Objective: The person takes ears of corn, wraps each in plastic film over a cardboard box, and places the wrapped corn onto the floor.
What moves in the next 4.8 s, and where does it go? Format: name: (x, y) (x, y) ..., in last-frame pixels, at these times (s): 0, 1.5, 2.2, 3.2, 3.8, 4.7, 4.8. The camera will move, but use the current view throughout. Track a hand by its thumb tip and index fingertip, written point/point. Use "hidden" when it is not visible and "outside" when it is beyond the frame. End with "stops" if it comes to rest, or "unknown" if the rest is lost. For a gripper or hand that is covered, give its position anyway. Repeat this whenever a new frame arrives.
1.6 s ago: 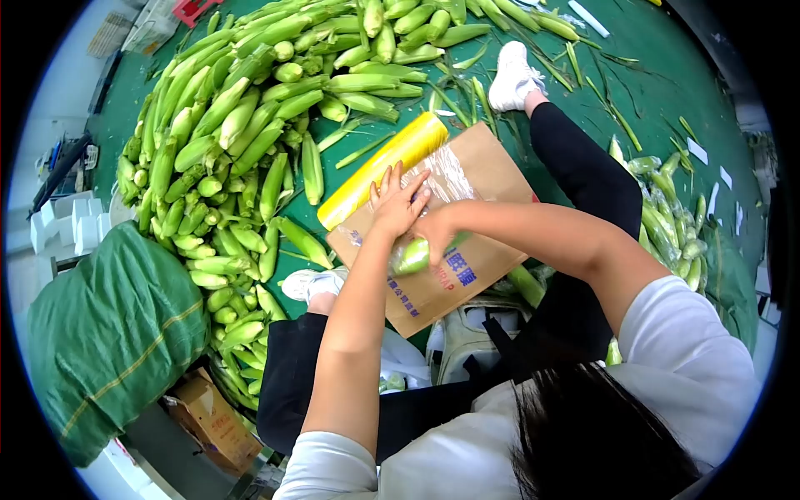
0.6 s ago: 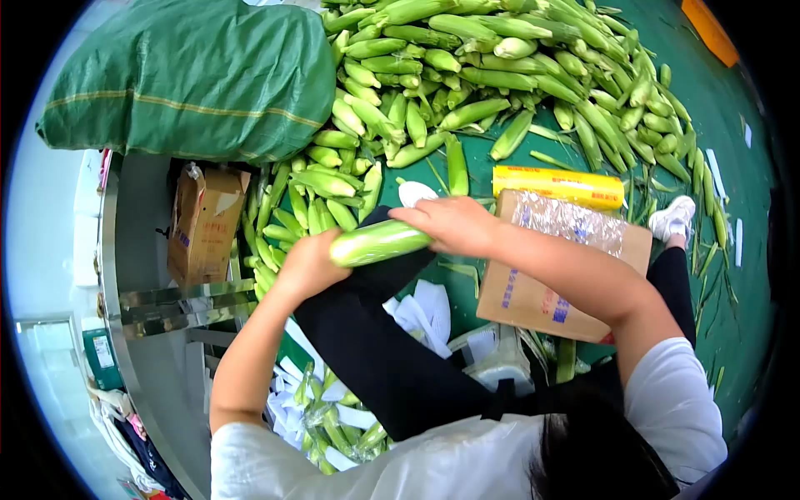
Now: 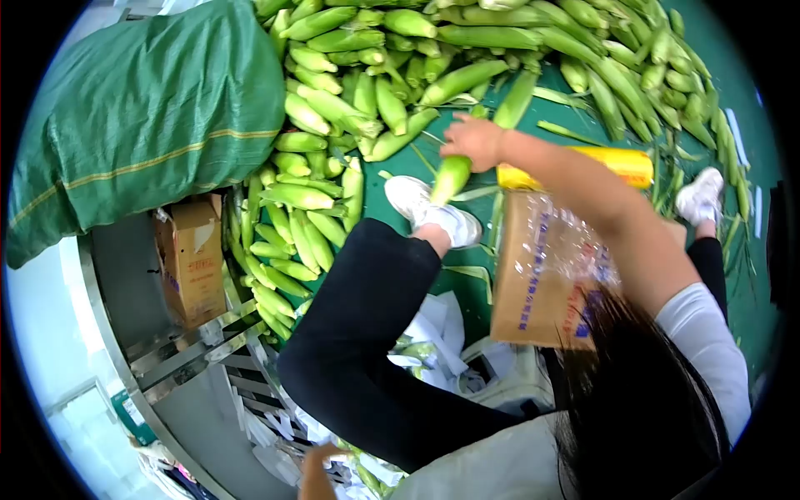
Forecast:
green ear of corn: (455, 166) (606, 257) (590, 279) (590, 275) (588, 403) (265, 433) (312, 444)
printed cardboard cling wrap box: (581, 271) (581, 271) (581, 271) (581, 271) (581, 271) (573, 252) (576, 259)
left hand: (340, 434)/(336, 427) (556, 295)/(559, 275) (577, 243)/(581, 225) (624, 251)/(604, 239) (586, 332)/(610, 316) (268, 450)/(286, 449) (317, 449)/(325, 454)
right hand: (472, 169)/(447, 155) (598, 287)/(606, 250) (598, 285)/(596, 253) (598, 312)/(596, 273) (591, 428)/(575, 404) (673, 233)/(672, 225) (668, 223)/(664, 210)

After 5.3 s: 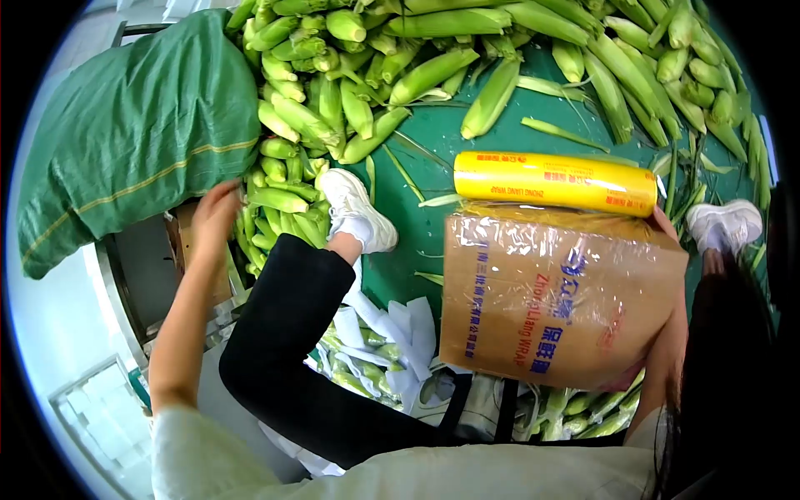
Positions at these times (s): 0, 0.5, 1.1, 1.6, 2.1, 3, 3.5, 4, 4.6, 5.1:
green ear of corn: (490, 97) (501, 84) (463, 271) (450, 272) (441, 304) (445, 326) (439, 244) (456, 410) (426, 464) (242, 317)
yellow roll of plastic film: (555, 182) (484, 155) (458, 178) stops
printed cardboard cling wrap box: (559, 300) (501, 279) (489, 288) stops
left hand: (237, 197)/(236, 180) (501, 113)/(475, 88) (438, 289)/(443, 254) (452, 284)/(450, 252) (287, 276)/(283, 280) (433, 288)/(436, 277) (372, 171)/(376, 161) (498, 292)/(519, 269) (384, 434)/(391, 435) (242, 341)/(256, 334)
right hand: (660, 217)/(644, 207) (573, 149)/(566, 155) (548, 282)/(567, 278) (440, 271)/(450, 247) (459, 323)/(426, 290) (455, 332)/(442, 302) (437, 268)/(428, 230) (449, 437)/(462, 402) (403, 450)/(400, 438) (313, 163)/(307, 143)

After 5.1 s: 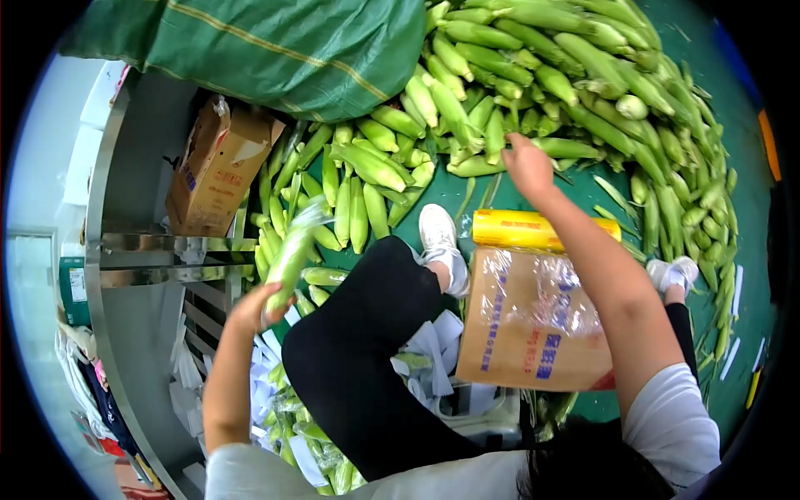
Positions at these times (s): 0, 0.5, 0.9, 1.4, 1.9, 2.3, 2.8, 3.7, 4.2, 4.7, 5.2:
green ear of corn: hidden (503, 179) (572, 287) (574, 305) (557, 315) (548, 300) (551, 311) (555, 439) (305, 297) hidden hidden
green ear of corn: hidden hidden hidden hidden hidden hidden hidden hidden hidden (275, 238) (430, 174)
left hand: (278, 291)/(289, 290) (283, 281)/(284, 267) (551, 302)/(574, 267) (560, 314)/(576, 289) (502, 328)/(508, 324) (536, 242)/(534, 208) (587, 283)/(600, 264) (532, 416)/(563, 407) (272, 354)/(286, 338) (287, 273)/(293, 254) (430, 207)/(416, 175)
right hand: (496, 158)/(498, 140) (511, 180)/(506, 168) (616, 307)/(621, 301) (583, 303)/(591, 290) (566, 332)/(564, 303) (552, 273)/(563, 246) (543, 333)/(548, 302) (560, 419)/(532, 422) (468, 238)/(458, 209) (521, 253)/(521, 240) (639, 316)/(646, 307)

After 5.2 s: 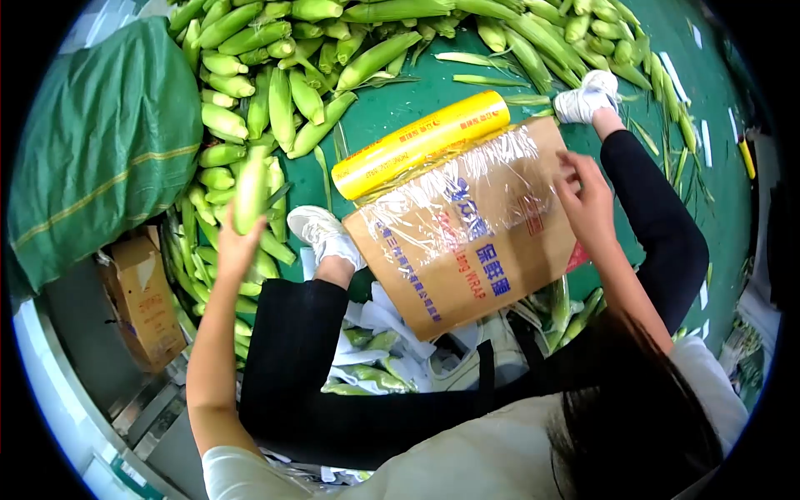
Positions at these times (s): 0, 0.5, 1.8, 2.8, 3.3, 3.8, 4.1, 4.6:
green ear of corn: (250, 194) (483, 211) (465, 210) (453, 257) (440, 206) (509, 364) (553, 319) (304, 433)
left hand: (269, 223)/(243, 203) (466, 238)/(463, 201) (458, 232)/(449, 193) (420, 240)/(420, 229) (404, 139)/(400, 120) (495, 213)/(500, 180) (488, 350)/(497, 314) (305, 463)/(288, 424)
right hand: (563, 179)/(567, 162) (570, 197)/(560, 197) (508, 197)/(507, 176) (458, 235)/(450, 195) (458, 225)/(440, 190) (521, 381)/(502, 356) (551, 320)/(528, 331) (346, 392)/(277, 431)

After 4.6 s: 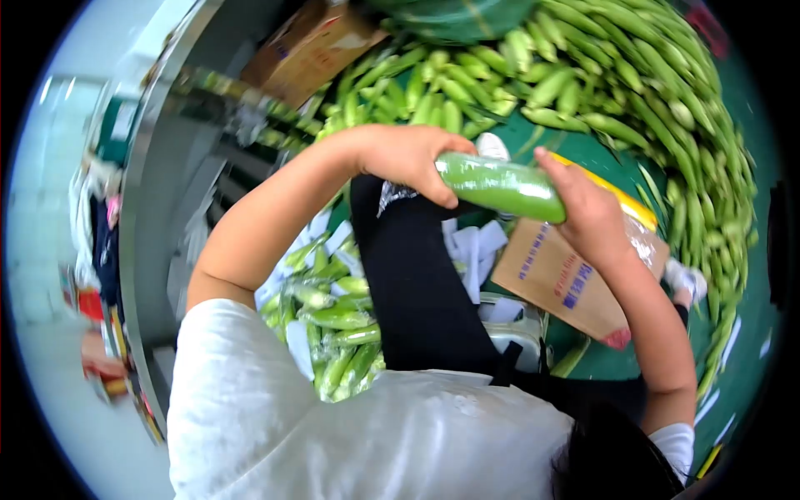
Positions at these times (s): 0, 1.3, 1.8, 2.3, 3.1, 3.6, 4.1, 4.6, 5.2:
green ear of corn: hidden (513, 87) (621, 232) (611, 216) (611, 214) (596, 247) (544, 362) (583, 277) hidden
left hand: (446, 211)/(470, 179) (511, 105)/(508, 93) (592, 222)/(622, 211) (567, 210)/(571, 200) (605, 150)/(605, 134) (625, 228)/(632, 224) (599, 275)/(617, 260) (552, 245)/(580, 237) (264, 261)/(249, 259)
right hand: (561, 197)/(545, 151) (647, 291)/(654, 295) (662, 258)/(660, 250) (598, 229)/(611, 204) (626, 194)/(635, 191) (595, 266)/(599, 239) (550, 371)/(538, 353) (582, 288)/(571, 253) (601, 255)/(601, 249)

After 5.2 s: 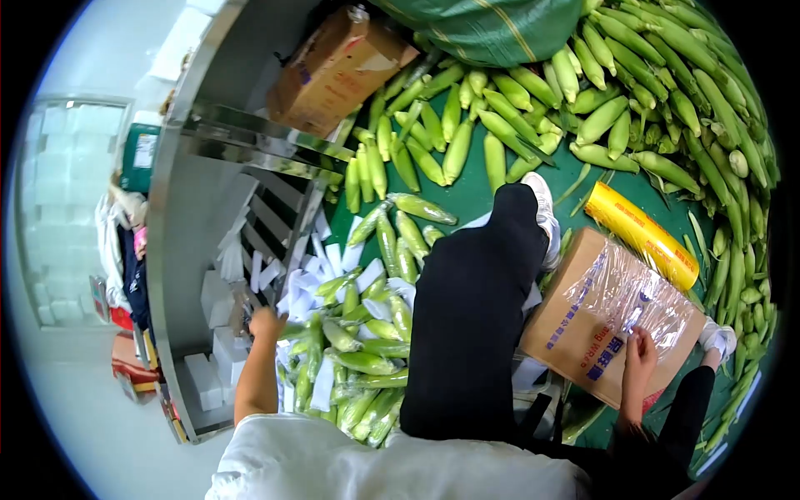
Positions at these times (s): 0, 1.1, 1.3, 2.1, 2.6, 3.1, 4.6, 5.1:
green ear of corn: hidden (644, 294) (642, 313) (608, 331) (646, 285) (602, 352) hidden hidden
green ear of corn: (458, 152) (458, 152) (458, 152) (458, 152) (458, 152) (458, 152) (458, 152) (502, 153)
left hand: (291, 305)/(277, 301) (616, 293)/(641, 269) (623, 303)/(634, 292) (607, 317)/(604, 311) (674, 195)/(666, 168) (658, 316)/(671, 304) (371, 235)/(357, 219) (503, 152)/(512, 159)
right hand: (634, 335)/(635, 327) (657, 348)/(658, 355) (676, 349)/(674, 349) (626, 357)/(629, 328) (652, 280)/(665, 263) (598, 381)/(595, 341) (641, 352)/(646, 342) (658, 372)/(673, 359)

